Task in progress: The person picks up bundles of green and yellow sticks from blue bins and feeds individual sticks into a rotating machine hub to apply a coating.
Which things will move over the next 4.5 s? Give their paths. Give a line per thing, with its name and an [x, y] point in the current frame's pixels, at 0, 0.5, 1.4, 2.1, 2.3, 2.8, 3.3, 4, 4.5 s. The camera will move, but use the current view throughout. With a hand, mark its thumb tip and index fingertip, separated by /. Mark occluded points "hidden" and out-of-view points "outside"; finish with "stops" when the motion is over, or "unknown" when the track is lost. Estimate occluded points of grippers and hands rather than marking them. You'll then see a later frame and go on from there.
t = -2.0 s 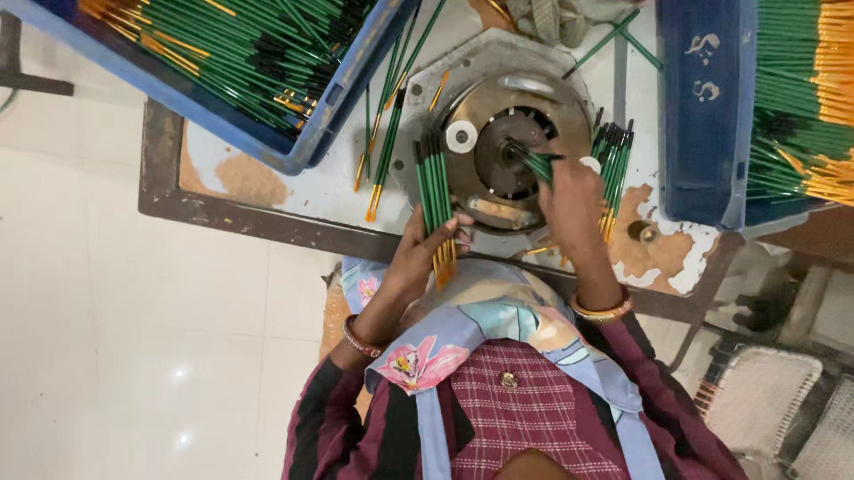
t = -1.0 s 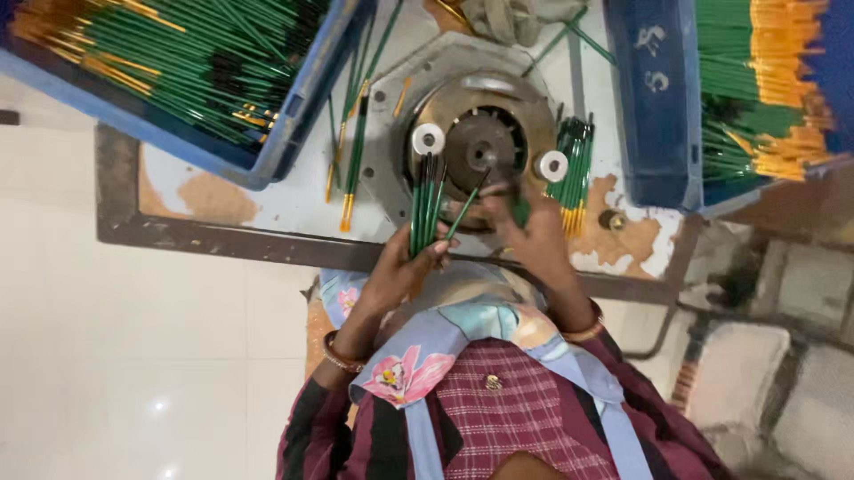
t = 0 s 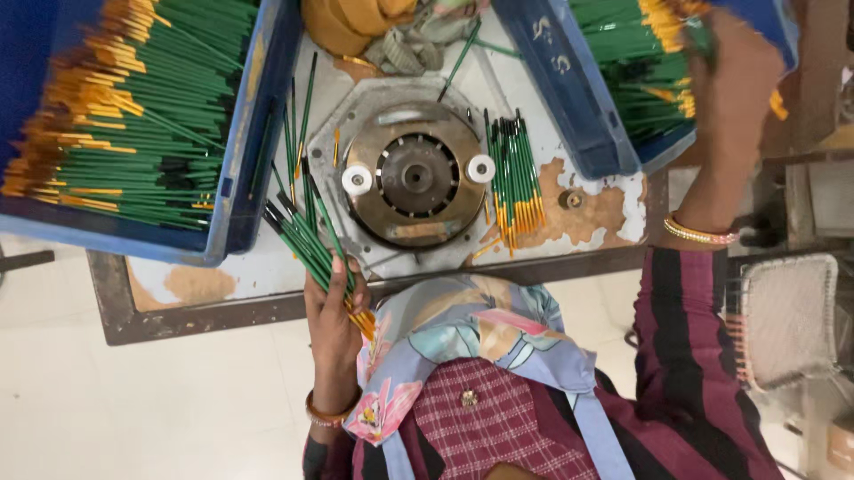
small bundle of green paintbrushes: [318, 261] [324, 264] [337, 260] [401, 254] [346, 246] [350, 254] [367, 256] [377, 255] [369, 254]
handful of green paintbrushes: hidden hidden hidden [456, 226] [514, 139] [467, 170] [470, 169] [457, 177] [456, 172]
left hand: [338, 262]/[341, 260] [336, 265]/[341, 265] [350, 257]/[353, 252] [420, 268]/[425, 245] [359, 246]/[350, 227] [365, 252]/[361, 244] [388, 262]/[386, 249] [390, 257]/[387, 240] [384, 257]/[383, 248]
right hand: [700, 50]/[719, 32] [639, 114]/[648, 47] [620, 87]/[637, 62] [465, 216]/[460, 215] [550, 128]/[544, 133] [450, 174]/[452, 171] [449, 180]/[445, 184] [442, 180]/[451, 171] [445, 175]/[458, 165]

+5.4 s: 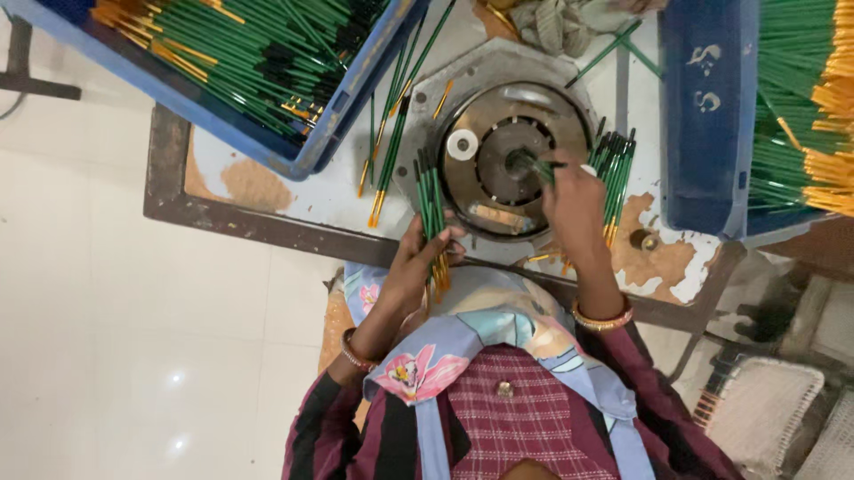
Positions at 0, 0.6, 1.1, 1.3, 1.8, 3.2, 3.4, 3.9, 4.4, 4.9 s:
small bundle of green paintbrushes: [432, 219] [435, 218] [421, 207] [442, 216] [439, 217] [439, 217] [443, 217] [430, 204] [444, 201] [466, 220]
handful of green paintbrushes: [544, 169] [549, 162] [641, 172] [545, 174] [539, 167] [539, 165] [558, 167] [639, 191] [541, 161] [570, 200]
left hand: [449, 228]/[451, 210] [454, 232]/[459, 220] [440, 211]/[438, 197] [456, 227]/[453, 207] [451, 229]/[451, 207] [449, 229]/[451, 207] [457, 234]/[455, 214] [446, 203]/[449, 189] [454, 225]/[461, 213] [468, 244]/[467, 225]
right hand: [546, 173]/[552, 155] [543, 158]/[540, 150] [610, 160]/[607, 162] [547, 183]/[555, 169] [532, 181]/[549, 150] [535, 173]/[543, 153] [538, 170]/[540, 155] [608, 169]/[606, 168] [536, 178]/[558, 144] [552, 195]/[557, 183]

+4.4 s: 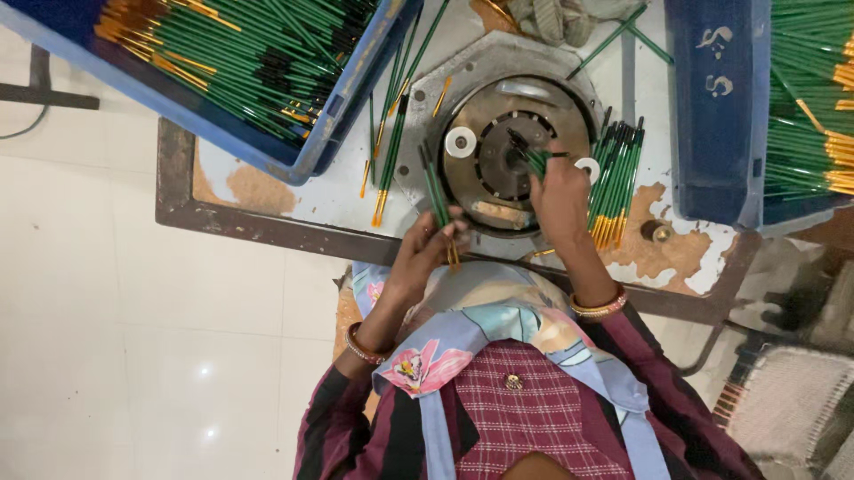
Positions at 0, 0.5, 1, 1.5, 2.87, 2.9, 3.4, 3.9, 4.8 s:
small bundle of green paintbrushes: [440, 207] [462, 225] [430, 212] [427, 204] hidden hidden hidden hidden hidden
handful of green paintbrushes: [536, 160] [563, 198] [575, 181] [527, 172] [527, 178] [527, 180] [555, 221] [794, 116] hidden
left hand: [451, 230]/[458, 217] [465, 248]/[463, 229] [447, 234]/[454, 221] [432, 222]/[441, 204] [461, 247]/[463, 230] [461, 248]/[463, 231] [450, 250]/[450, 236] [451, 240]/[453, 227] [259, 56]/[281, 2]
right hand: [533, 177]/[552, 142] [544, 194]/[550, 182] [557, 181]/[560, 170] [526, 190]/[539, 173] [526, 193]/[545, 161] [525, 194]/[545, 160] [546, 198]/[535, 214] [779, 113]/[809, 103] [765, 175]/[807, 160]

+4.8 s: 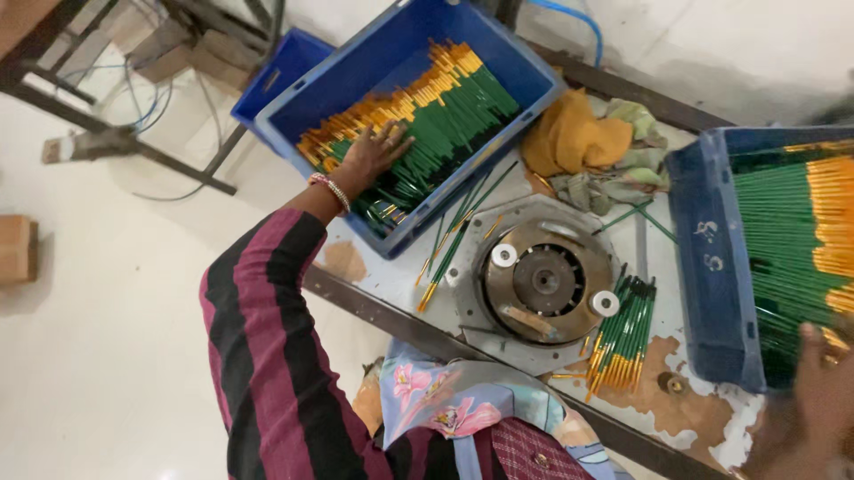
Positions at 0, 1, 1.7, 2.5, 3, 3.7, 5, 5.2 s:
handful of green paintbrushes: hidden [791, 357] [800, 384] [793, 361] hidden hidden hidden hidden
thick bundle of green paintbrushes: [387, 160] [365, 163] [395, 75] [384, 142] [483, 353] [449, 320] [466, 345] [484, 345]
left hand: [387, 162]/[417, 134] [386, 174]/[394, 160] [425, 71]/[400, 44] [361, 105]/[364, 104] [501, 331]/[509, 316] [467, 293]/[457, 280] [494, 337]/[489, 304] [509, 357]/[513, 314]
right hand: [784, 334]/[819, 328] [777, 346]/[778, 347] [789, 371]/[794, 373] [776, 346]/[789, 349] [468, 310]/[463, 295] [622, 262]/[615, 268] [542, 318]/[540, 306] [528, 344]/[531, 328]

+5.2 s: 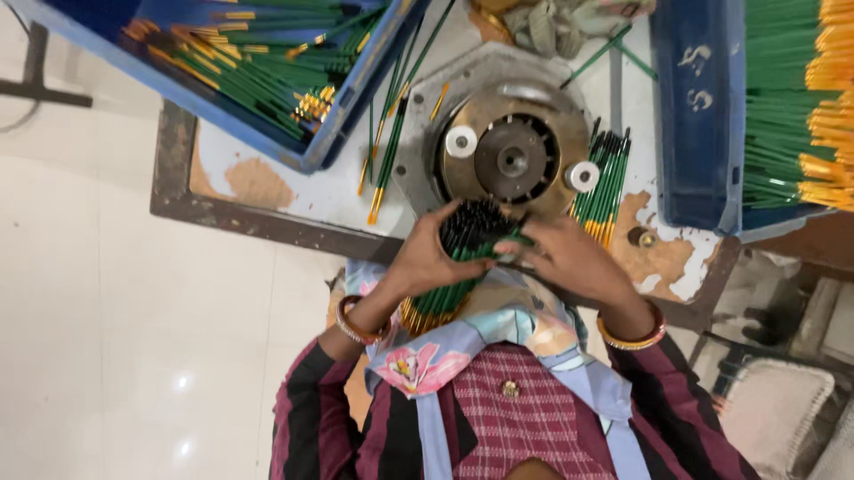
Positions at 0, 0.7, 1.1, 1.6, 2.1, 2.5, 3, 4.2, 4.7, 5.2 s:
thick bundle of green paintbrushes: [456, 260] [416, 257] [424, 257] [411, 240] [419, 262] [428, 260] [416, 264] [410, 252] [416, 265] [432, 266]
handful of green paintbrushes: hidden [530, 172] [532, 165] [643, 196] [535, 175] [571, 187] [540, 184] [623, 188] [528, 178] [506, 233]
left hand: [486, 269]/[484, 218] [428, 227]/[416, 193] [446, 228]/[421, 191] [427, 212]/[422, 186] [433, 237]/[419, 193] [458, 245]/[439, 196] [428, 221]/[422, 208] [423, 212]/[418, 201] [430, 240]/[421, 207] [464, 258]/[453, 212]
right hand: [505, 250]/[507, 230] [517, 174]/[528, 163] [516, 167]/[522, 165] [629, 189]/[625, 190] [527, 183]/[532, 167] [529, 190]/[524, 183] [544, 193]/[547, 173] [595, 183]/[593, 186] [524, 189]/[533, 163] [504, 222]/[511, 217]

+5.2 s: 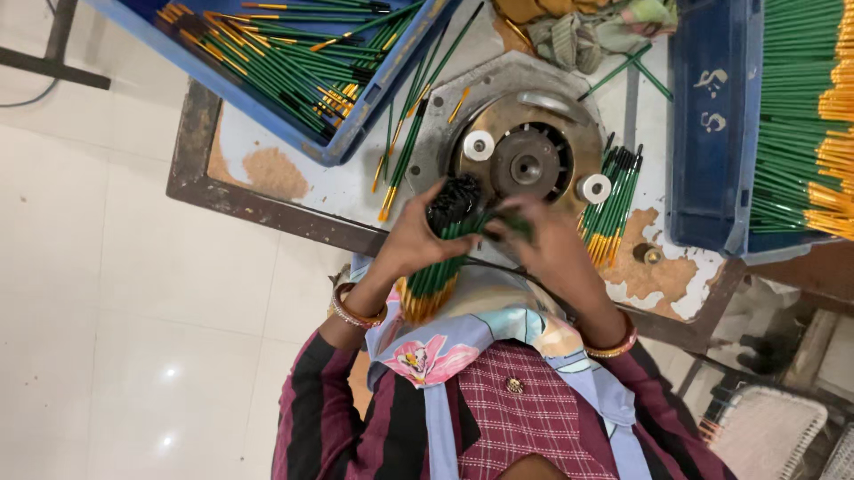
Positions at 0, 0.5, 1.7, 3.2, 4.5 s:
thick bundle of green paintbrushes: [439, 251] [427, 251] [427, 238] stops
handful of green paintbrushes: [515, 224] [537, 180] [604, 191] [543, 171] [545, 171]
left hand: [472, 245]/[465, 200] [443, 212]/[450, 204] [448, 204]/[441, 188] [446, 218]/[439, 188] [437, 202]/[426, 177]
right hand: [514, 213]/[521, 209] [539, 192]/[546, 180] [585, 185]/[584, 173] [542, 186]/[554, 160] [539, 187]/[551, 148]

